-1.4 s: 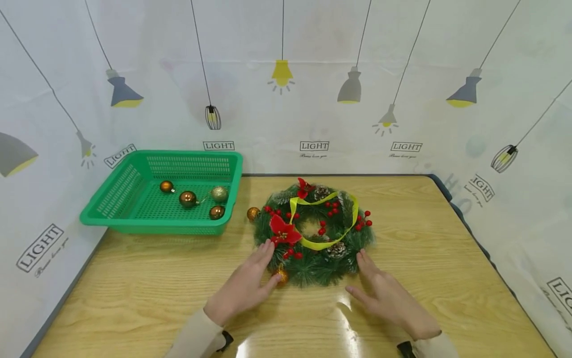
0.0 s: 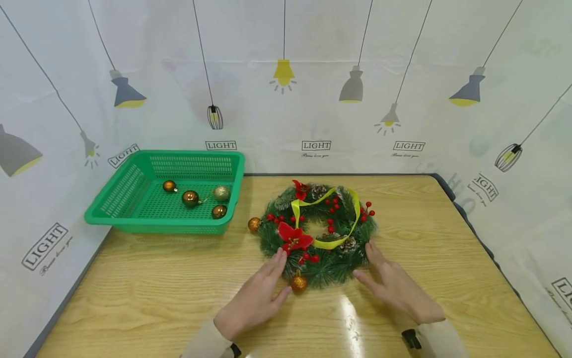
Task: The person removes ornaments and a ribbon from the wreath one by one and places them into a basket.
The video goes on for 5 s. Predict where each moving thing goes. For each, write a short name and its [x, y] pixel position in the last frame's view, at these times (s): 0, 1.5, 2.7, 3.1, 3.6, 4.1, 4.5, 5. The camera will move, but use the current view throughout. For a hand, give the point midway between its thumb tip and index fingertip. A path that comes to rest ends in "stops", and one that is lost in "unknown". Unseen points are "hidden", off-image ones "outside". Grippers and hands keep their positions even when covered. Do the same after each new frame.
orange-gold ball ornament: [299, 282] [310, 287] [310, 287] [310, 286] [308, 286] [309, 285] [311, 280] [307, 275]
left hand: [289, 265] [291, 271] [303, 279] [310, 279] [312, 282] [313, 280] [314, 276] [310, 271]

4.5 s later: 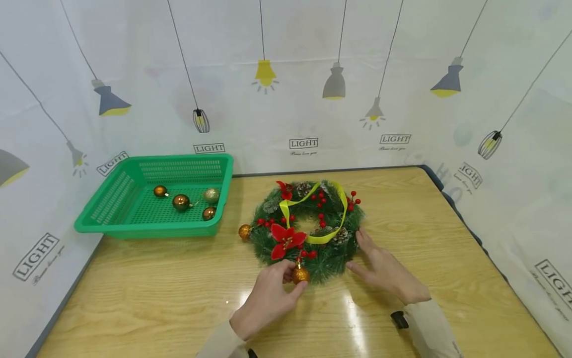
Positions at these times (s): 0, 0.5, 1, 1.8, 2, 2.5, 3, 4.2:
orange-gold ball ornament: [300, 275] [296, 271] [292, 271] [296, 268] [290, 263] [275, 255] [261, 248] [222, 217]
left hand: [303, 271] [299, 267] [295, 267] [298, 264] [292, 260] [278, 253] [264, 246] [227, 215]

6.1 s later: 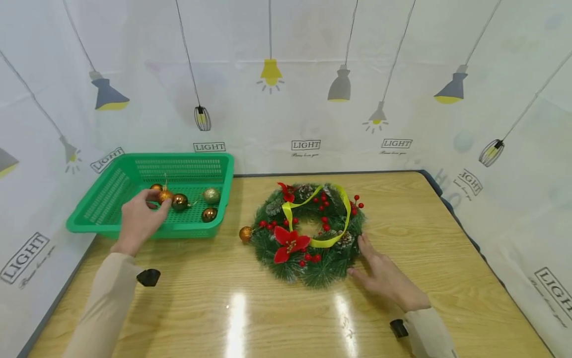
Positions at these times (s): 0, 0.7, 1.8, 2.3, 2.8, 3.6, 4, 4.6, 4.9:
orange-gold ball ornament: [165, 197] [182, 214] stops
left hand: [172, 196] [183, 198] [242, 217] [256, 230] [253, 230] stops

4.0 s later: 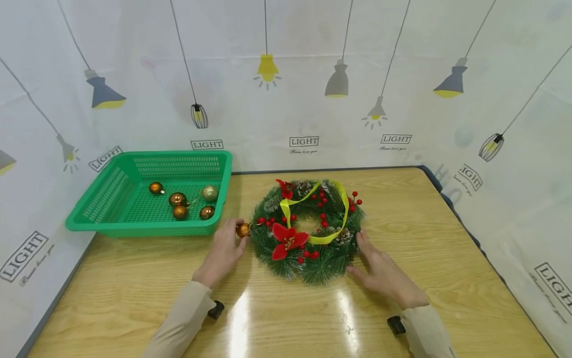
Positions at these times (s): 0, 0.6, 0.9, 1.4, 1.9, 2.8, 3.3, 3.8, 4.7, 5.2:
orange-gold ball ornament: [243, 230] [244, 227] [245, 226] [242, 216] [231, 208] [196, 195] [183, 196] [165, 196] hidden hidden
left hand: [250, 227] [250, 224] [250, 224] [248, 213] [236, 206] [204, 193] [190, 194] [173, 194] [170, 189] [192, 190]

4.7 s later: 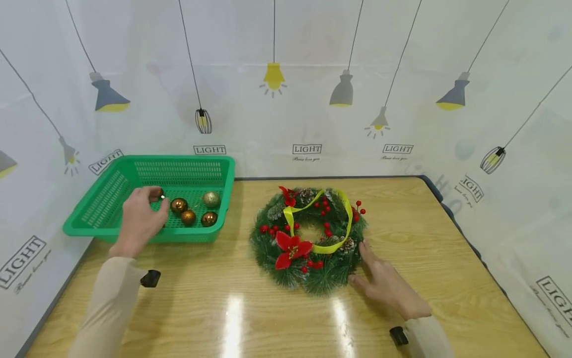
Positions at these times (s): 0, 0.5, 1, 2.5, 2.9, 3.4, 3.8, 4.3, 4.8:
yellow ribbon: [324, 191] [324, 191] [324, 191] [324, 191] [324, 191] [324, 191] [324, 192] [335, 208] [322, 199]
left hand: [172, 194] [195, 195] [221, 204] [308, 220] [332, 225] [344, 230] [342, 237] [331, 218] [307, 205]

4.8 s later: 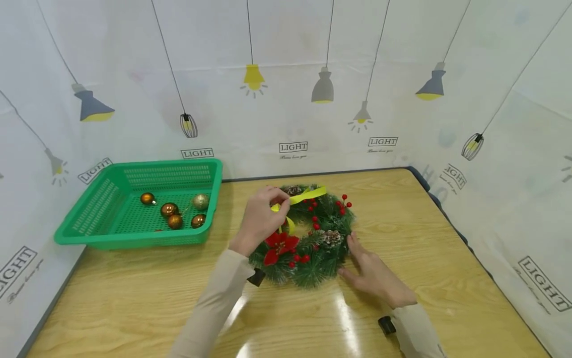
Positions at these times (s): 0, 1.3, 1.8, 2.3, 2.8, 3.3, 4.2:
yellow ribbon: [308, 195] [268, 189] [236, 195] [219, 193] [207, 192] [197, 188] [212, 199]
left hand: [291, 200] [231, 192] [200, 187] [171, 187] [157, 186] [140, 179] [141, 194]

